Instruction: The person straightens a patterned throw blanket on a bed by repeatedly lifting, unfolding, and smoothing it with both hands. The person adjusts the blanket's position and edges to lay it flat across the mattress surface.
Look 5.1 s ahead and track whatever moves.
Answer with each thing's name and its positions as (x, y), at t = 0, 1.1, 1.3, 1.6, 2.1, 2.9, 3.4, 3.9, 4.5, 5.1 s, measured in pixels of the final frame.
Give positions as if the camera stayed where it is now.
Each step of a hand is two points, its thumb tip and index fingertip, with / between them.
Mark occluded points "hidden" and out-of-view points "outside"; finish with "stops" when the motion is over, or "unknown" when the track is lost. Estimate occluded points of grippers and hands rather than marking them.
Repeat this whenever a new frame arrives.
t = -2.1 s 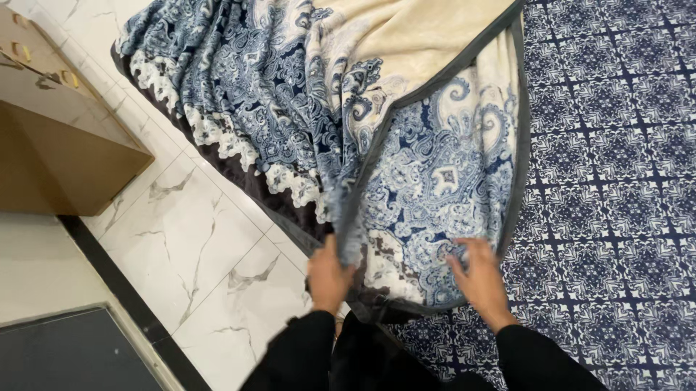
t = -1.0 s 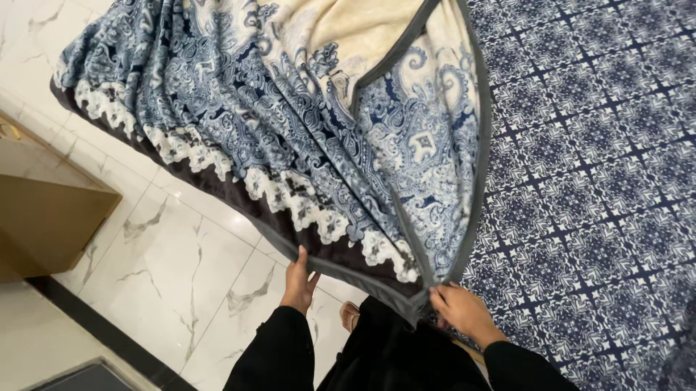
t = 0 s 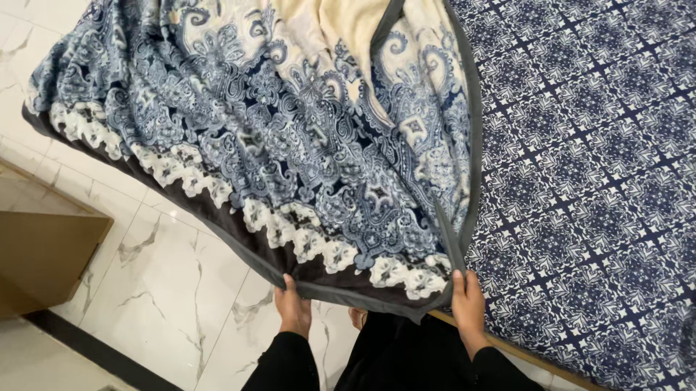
blue and cream patterned throw blanket: (277, 119) (275, 134) (279, 121) (285, 101) (313, 77) (350, 96) (330, 119) (317, 129) (293, 87) (293, 87)
left hand: (287, 274)/(285, 266) (355, 177)/(337, 159) (397, 127)/(381, 114) (483, 101)/(472, 70) (493, 73)/(475, 76) (462, 225)/(462, 188) (445, 363)/(464, 330) (345, 351)/(357, 319) (256, 379)/(255, 341) (98, 323)/(75, 290)
right hand: (458, 270)/(464, 271) (440, 309)/(439, 288) (446, 283)/(451, 276) (490, 269)/(495, 274) (496, 255)/(502, 252) (520, 307)/(550, 306) (498, 350)/(534, 349) outside outside (213, 363)/(230, 336)

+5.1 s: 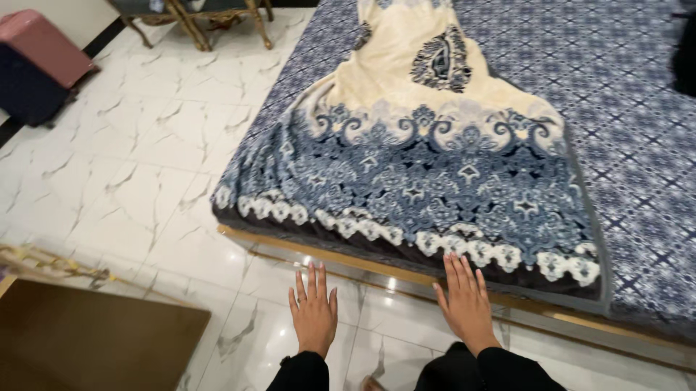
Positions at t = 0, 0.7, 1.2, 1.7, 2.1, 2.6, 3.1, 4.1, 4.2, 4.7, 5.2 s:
blue and cream patterned throw blanket: (408, 136) (408, 136) (408, 136) (408, 136) (408, 136) (357, 139) (370, 156) (356, 114) (354, 111) (359, 104) (368, 119)
left hand: (335, 291)/(321, 265) (269, 249)/(252, 228) (258, 232)/(241, 210) (216, 219)/(201, 198) (186, 207)/(178, 183) (189, 174)/(192, 156) (234, 192)/(243, 186) (247, 172)/(247, 175) (250, 172)/(253, 174) (281, 165)/(284, 173) (295, 149)/(302, 143)
right hand: (436, 287)/(448, 256) (353, 221)/(358, 192) (333, 200)/(335, 174) (276, 198)/(278, 174) (244, 199)/(248, 188) (222, 204)/(230, 201) (217, 215)/(227, 215) (204, 224)/(211, 220) (199, 220)/(208, 218) (182, 208)/(188, 203) (173, 247)/(182, 249)

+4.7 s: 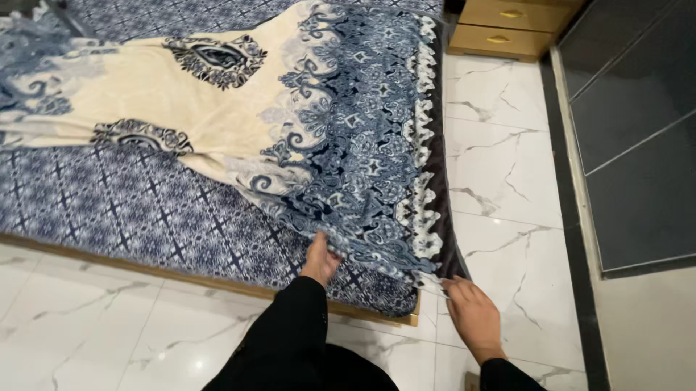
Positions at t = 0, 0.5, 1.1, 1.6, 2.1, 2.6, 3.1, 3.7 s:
blue and cream patterned throw blanket: (261, 125) (278, 118) (278, 121) (282, 127) (294, 137) (282, 140) (241, 120) (212, 120)
left hand: (325, 230)/(331, 233) (292, 222)/(285, 213) (281, 194)/(285, 193) (234, 245)/(242, 240) (242, 275)/(252, 267) (251, 274)/(255, 267) (242, 253)/(245, 253) (192, 222)/(199, 215)
right hand: (449, 297)/(445, 283) (484, 323)/(484, 308) (480, 323)/(483, 311) (476, 318)/(472, 301) (492, 334)/(487, 313) (406, 316)/(408, 311) (256, 257)/(256, 253) (263, 254)/(266, 257)

